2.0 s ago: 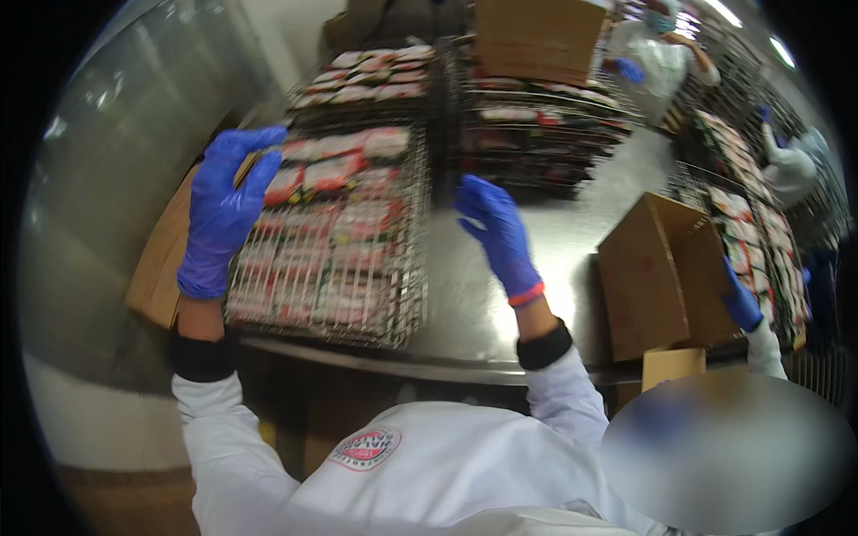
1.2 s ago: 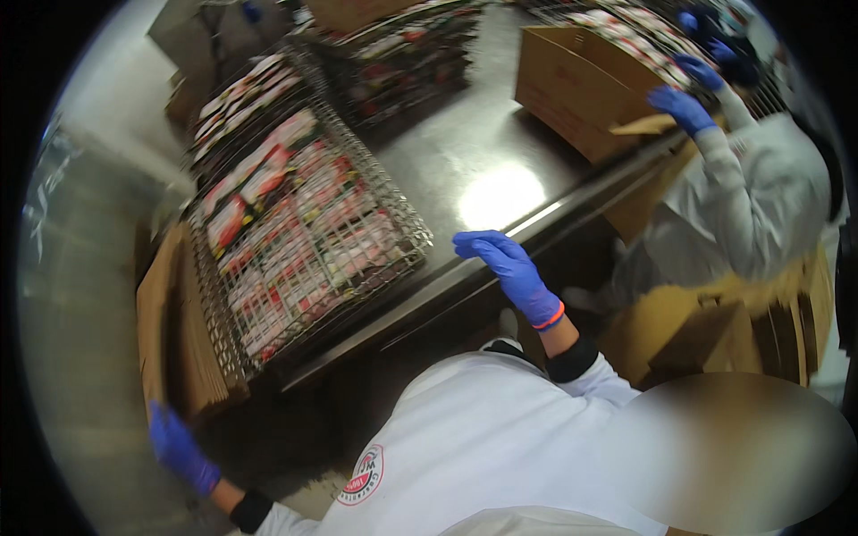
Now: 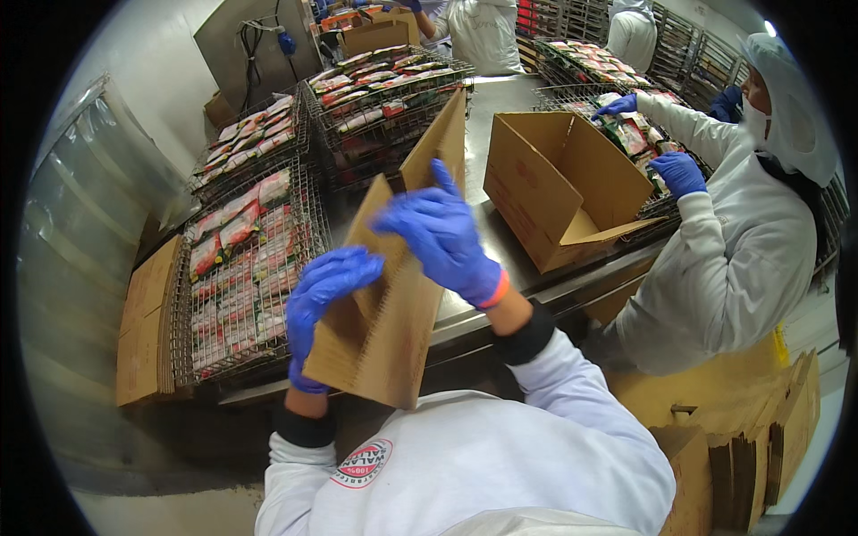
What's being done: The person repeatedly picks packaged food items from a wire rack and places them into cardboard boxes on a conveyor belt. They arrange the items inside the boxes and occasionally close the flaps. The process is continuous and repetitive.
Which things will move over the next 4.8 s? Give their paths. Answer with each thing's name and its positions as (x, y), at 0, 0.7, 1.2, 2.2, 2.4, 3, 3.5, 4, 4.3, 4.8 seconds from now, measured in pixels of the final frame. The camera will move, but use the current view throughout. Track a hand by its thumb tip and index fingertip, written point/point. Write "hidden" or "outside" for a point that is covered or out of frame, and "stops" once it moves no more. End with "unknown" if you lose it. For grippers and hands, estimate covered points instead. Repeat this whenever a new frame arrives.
brown cardboard box: (395, 288) (427, 234) (398, 232) (418, 284) (409, 224) (435, 218) (440, 237) (436, 250) (434, 235) (425, 231)
left hand: (357, 298)/(371, 289) (473, 218)/(471, 201) (413, 212)/(410, 200) (391, 206)/(390, 202) (323, 191)/(313, 163) (382, 247)/(366, 221) (351, 256)/(353, 225) (389, 309)/(384, 274) (262, 328)/(292, 284) (227, 228)/(230, 222)
right hand: (408, 226)/(399, 235) (481, 197)/(479, 205) (407, 187)/(425, 205) (446, 244)/(467, 208) (482, 225)/(514, 204) (438, 282)/(444, 269) (463, 278)/(485, 287) (462, 277)/(481, 286) (464, 246)/(461, 242) (332, 280)/(318, 265)

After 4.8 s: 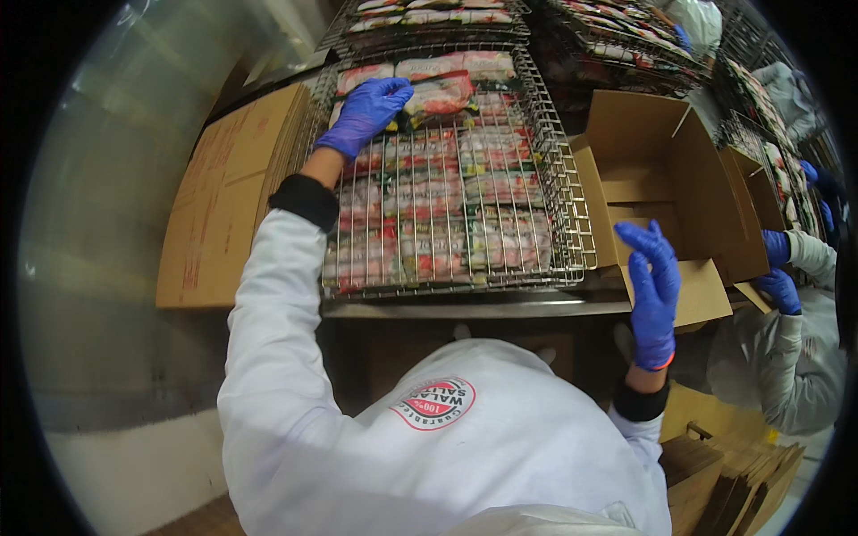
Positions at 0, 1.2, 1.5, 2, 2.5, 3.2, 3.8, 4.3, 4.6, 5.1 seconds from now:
pair of red-green tocino packets: (437, 95) (437, 95) (437, 95) (448, 231) (449, 216) (489, 214) (695, 169) (629, 221) (630, 222) (624, 227)
pair of red-green tocino packets: (365, 111) (362, 201) (362, 201) (368, 224) (357, 242) (475, 123) (550, 126) (612, 227) stops
left hand: (409, 93)/(408, 87) (487, 103)/(472, 85) (385, 115)/(384, 103) (383, 223)/(379, 154) (370, 231)/(357, 183) (487, 117)/(488, 115) (574, 126)/(554, 115) (631, 166)/(620, 175) (452, 84)/(441, 82) (367, 99)/(371, 63)
right hand: (634, 258)/(627, 235) (715, 307)/(711, 291) (643, 251)/(642, 219) (452, 268)/(445, 212) (464, 229)/(450, 185) (515, 251)/(520, 216) (701, 193)/(714, 183) (635, 238)/(638, 221) (628, 237)/(639, 202) (612, 229)/(639, 212)

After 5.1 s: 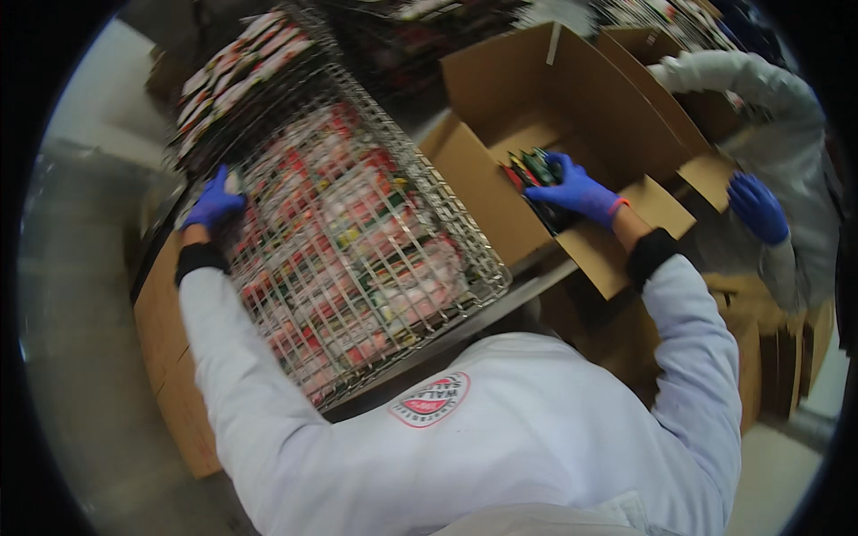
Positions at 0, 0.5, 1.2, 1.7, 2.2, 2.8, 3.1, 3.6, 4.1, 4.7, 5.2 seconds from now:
wire rack tray: (342, 234) (342, 234) (342, 234) (323, 233) (226, 6) hidden hidden hidden hidden hidden hidden
red-green tocino packet: (235, 188) (234, 200) (564, 156) (558, 165) (553, 166) (561, 168) (565, 168) stops
left hand: (237, 205)/(222, 165) (241, 199)/(240, 169) (575, 196)/(594, 180) (342, 325)/(351, 361) (91, 101)/(96, 106) (321, 203)/(311, 197) (369, 271)/(343, 227) (367, 214)/(340, 146) (372, 218)/(359, 145) (377, 225)/(369, 182) (375, 212)/(352, 167)
right hand: (530, 192)/(552, 152) (537, 184)/(541, 166) (558, 146)/(553, 146) (553, 166)/(552, 155) (546, 172)/(548, 156) (558, 163)/(558, 151) (562, 148)/(559, 146) (567, 149)/(570, 138) (570, 152)/(572, 146) (565, 152)/(565, 146) (574, 139)/(572, 131)

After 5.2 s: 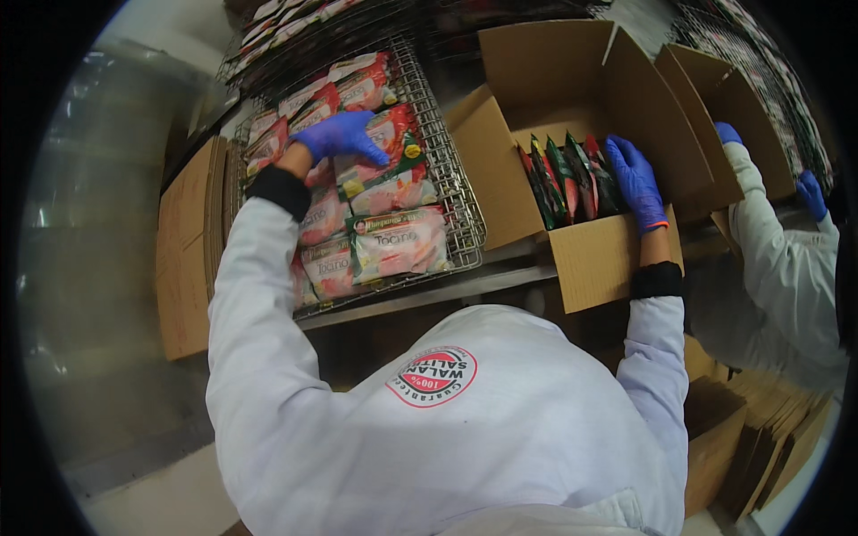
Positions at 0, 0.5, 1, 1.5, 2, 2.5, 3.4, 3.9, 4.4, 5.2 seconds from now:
pair of red-green tocino packets: (375, 147) (376, 174) (387, 197) (633, 140) (618, 176) (611, 172) (612, 171) (621, 173) (655, 178) hidden
pair of red-green tocino packets: (401, 243) (401, 243) (401, 243) (401, 243) (401, 243) (326, 156) (323, 106) (655, 133) (640, 143) (629, 166)
left hand: (387, 161)/(382, 117) (383, 178)/(382, 133) (381, 214)/(396, 170) (608, 141)/(618, 135) (443, 193)/(458, 159) (336, 166)/(334, 142) (329, 106)/(329, 92) (616, 128)/(636, 117) (626, 101)/(627, 100) (644, 146)/(630, 140)
right hand: (608, 146)/(611, 140) (608, 146)/(610, 140) (596, 153)/(596, 151) (574, 190)/(590, 174) (609, 151)/(606, 168) (606, 159)/(628, 166) (601, 155)/(625, 145) (588, 176)/(624, 157) (640, 199)/(660, 174) (622, 179)/(640, 163)

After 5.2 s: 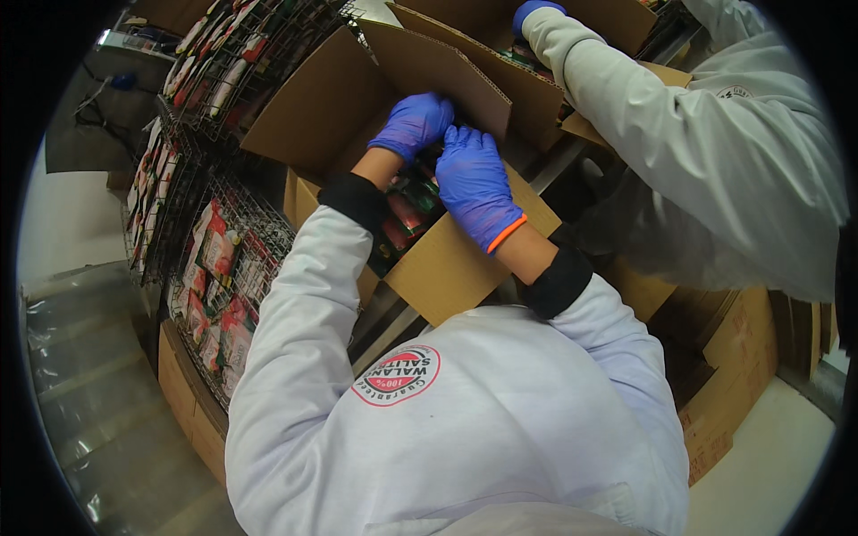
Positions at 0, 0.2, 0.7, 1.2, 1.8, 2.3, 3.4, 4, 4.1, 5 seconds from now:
pair of red-green tocino packets: (259, 414) (259, 414) (259, 414) (259, 414) (261, 409) (256, 401) (233, 388) (229, 399) (199, 377) (328, 174)
pair of red-green tocino packets: (243, 346) (243, 346) (243, 346) (243, 346) (243, 346) (244, 348) (245, 321) (219, 336) (214, 284) (341, 153)
left hand: (454, 106)/(442, 109) (455, 107)/(446, 105) (432, 108)/(440, 113) (401, 122)/(368, 108) (265, 401)/(242, 377) (260, 402)/(245, 377) (243, 385)/(214, 339) (241, 405)/(218, 387) (209, 374)/(189, 362) (277, 354)/(248, 323)
right hand: (445, 161)/(453, 130) (448, 166)/(453, 139) (426, 181)/(442, 123) (411, 159)/(418, 110) (284, 291)/(236, 276) (260, 354)/(244, 321) (238, 330)/(231, 284) (226, 340)/(211, 301) (219, 283)/(205, 227) (329, 189)/(356, 118)

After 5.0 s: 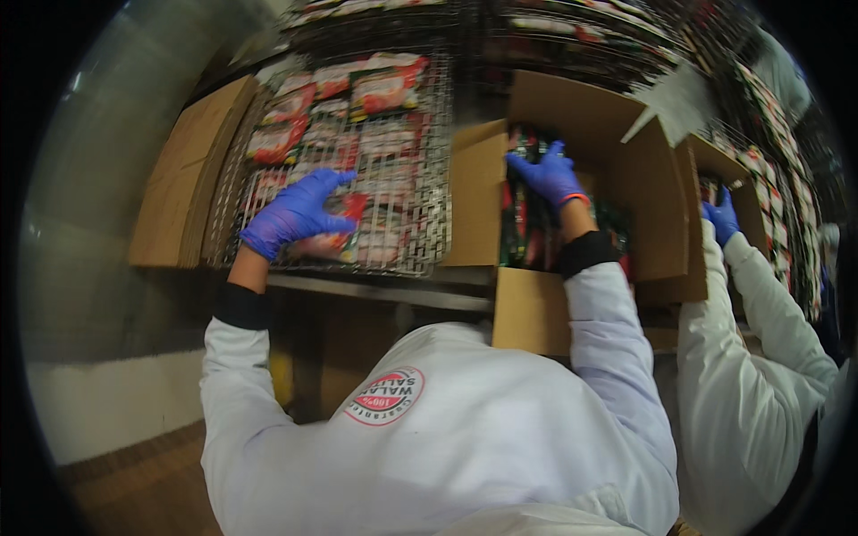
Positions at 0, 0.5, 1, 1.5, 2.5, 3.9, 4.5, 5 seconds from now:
pair of red-green tocino packets: (328, 228) (317, 198) (291, 162) (279, 191) (552, 176) hidden hidden hidden
red-green tocino packet: (385, 91) (383, 91) (414, 107) (368, 138) (570, 188) hidden hidden hidden
red-green tocino packet: (397, 62) (397, 62) (397, 62) (397, 62) (397, 62) (623, 165) (612, 187) (605, 182)
red-green tocino packet: (288, 105) (288, 105) (288, 105) (288, 105) (288, 105) (288, 105) (300, 101) (333, 133)
left hand: (358, 216)/(359, 167) (284, 218)/(293, 183) (279, 175)/(287, 146) (270, 211)/(272, 170) (567, 154)/(590, 157) (592, 132)/(631, 126) (286, 124)/(299, 86) (322, 141)/(327, 102)
right hand: (506, 161)/(564, 144) (380, 114)/(377, 74) (386, 129)/(409, 82) (360, 156)/(367, 121) (577, 163)/(580, 173) (543, 172)/(581, 161) (613, 196)/(623, 200) (618, 181)/(628, 172)

